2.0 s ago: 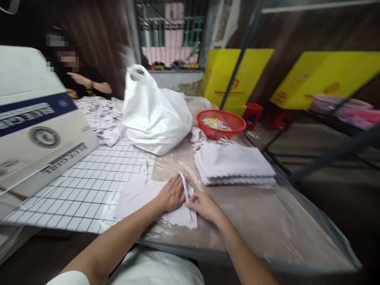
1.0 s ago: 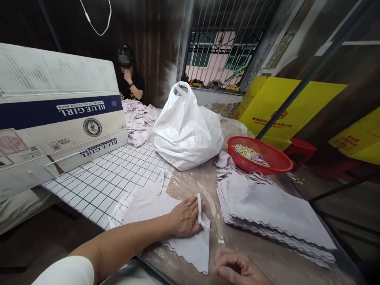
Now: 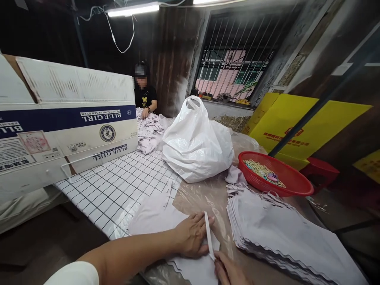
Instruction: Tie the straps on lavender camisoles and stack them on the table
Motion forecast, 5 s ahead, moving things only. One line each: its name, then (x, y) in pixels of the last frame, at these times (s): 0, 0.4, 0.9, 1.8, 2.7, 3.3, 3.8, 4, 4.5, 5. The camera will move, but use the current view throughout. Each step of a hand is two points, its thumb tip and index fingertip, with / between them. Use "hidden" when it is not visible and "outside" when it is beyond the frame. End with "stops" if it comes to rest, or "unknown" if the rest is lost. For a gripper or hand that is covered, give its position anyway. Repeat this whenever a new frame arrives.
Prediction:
left hand: (212, 250)/(214, 216) (201, 243)/(212, 222) (205, 244)/(213, 222) (194, 233)/(192, 234) (190, 230)/(188, 231) (190, 229)/(188, 230) (189, 228)/(187, 229) (188, 228)/(186, 229) (188, 228)/(183, 228) (193, 229)/(185, 229)
right hand: (211, 258)/(208, 258) (203, 230)/(211, 239) (221, 274)/(214, 280) (203, 228)/(203, 228) (198, 228)/(200, 228) (196, 230)/(199, 230) (197, 228)/(199, 229) (195, 228)/(197, 229) (192, 224)/(199, 229) (195, 225)/(199, 226)

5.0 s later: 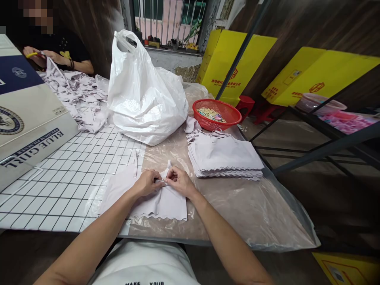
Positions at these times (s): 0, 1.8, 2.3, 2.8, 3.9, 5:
lavender camisole: (145, 198) (135, 203) (141, 196) (197, 107) (235, 149) (227, 148)
left hand: (165, 183)/(159, 186) (66, 178)/(68, 171) unknown
right hand: (165, 179)/(169, 178) (216, 197)/(221, 195) (214, 175)/(213, 179) (254, 94)/(251, 94) (261, 150)/(269, 155) unknown

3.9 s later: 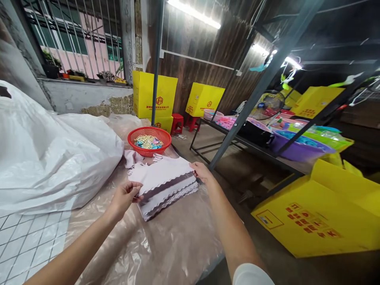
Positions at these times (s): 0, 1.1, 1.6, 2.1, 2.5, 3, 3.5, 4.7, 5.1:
lavender camisole: hidden hidden outside outside (69, 276) outside outside outside outside
left hand: (146, 187)/(141, 187) (159, 180)/(156, 166) (2, 210)/(2, 206) (45, 256)/(45, 257) (25, 283)/(26, 276) outside outside outside outside

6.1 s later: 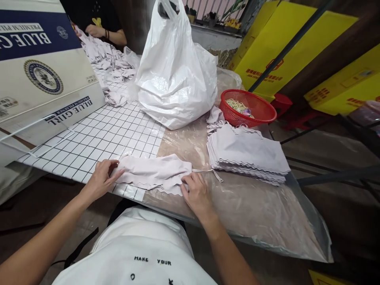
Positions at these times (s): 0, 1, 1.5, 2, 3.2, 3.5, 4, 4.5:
lavender camisole: (153, 173) (162, 179) (155, 179) (155, 180) (138, 185) (139, 186) (161, 159) (172, 135)
left hand: (124, 170)/(120, 164) (126, 181)/(120, 187) (124, 170)/(120, 175) (123, 179)/(114, 188) unknown
right hand: (183, 182)/(182, 180) (198, 189)/(203, 199) (200, 189)/(203, 199) (189, 190)/(195, 199) (171, 201)/(181, 206) (174, 204)/(181, 209) (214, 153)/(224, 159) (213, 145)/(219, 145)

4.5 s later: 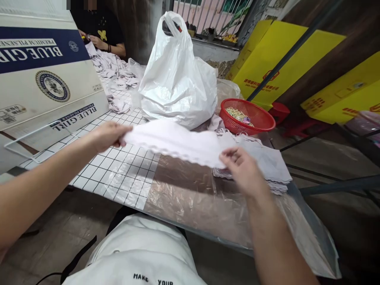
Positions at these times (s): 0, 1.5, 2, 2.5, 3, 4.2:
lavender camisole: (175, 143) (160, 192) (160, 190) (155, 192) (152, 188) (160, 193)
left hand: (133, 129)/(128, 137) (127, 204)/(134, 184) (116, 190)/(121, 183) (129, 173)/(127, 174) (127, 178)/(129, 164) (151, 165)/(157, 159)
right hand: (215, 154)/(221, 154) (206, 216)/(208, 203) (197, 210)/(197, 200) (206, 187)/(201, 181) (191, 201)/(188, 188) (154, 152)/(145, 148)

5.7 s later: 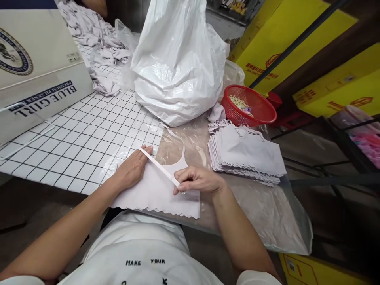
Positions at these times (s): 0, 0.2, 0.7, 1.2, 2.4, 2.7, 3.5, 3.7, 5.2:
left hand: (143, 162)/(153, 148) (145, 162)/(153, 147) (135, 147)/(138, 142) (142, 172)/(139, 173) (143, 170)/(139, 175) (143, 171)/(139, 174) (144, 170)/(140, 171) (141, 170)/(141, 161) (184, 185)/(187, 170)
right hand: (177, 191)/(174, 196) (171, 173)/(165, 175) (153, 156)/(155, 154) (149, 165)/(149, 165) (146, 168)/(143, 168) (145, 167)/(144, 166) (147, 165)/(147, 164) (166, 161)/(164, 161) outside/(203, 242)

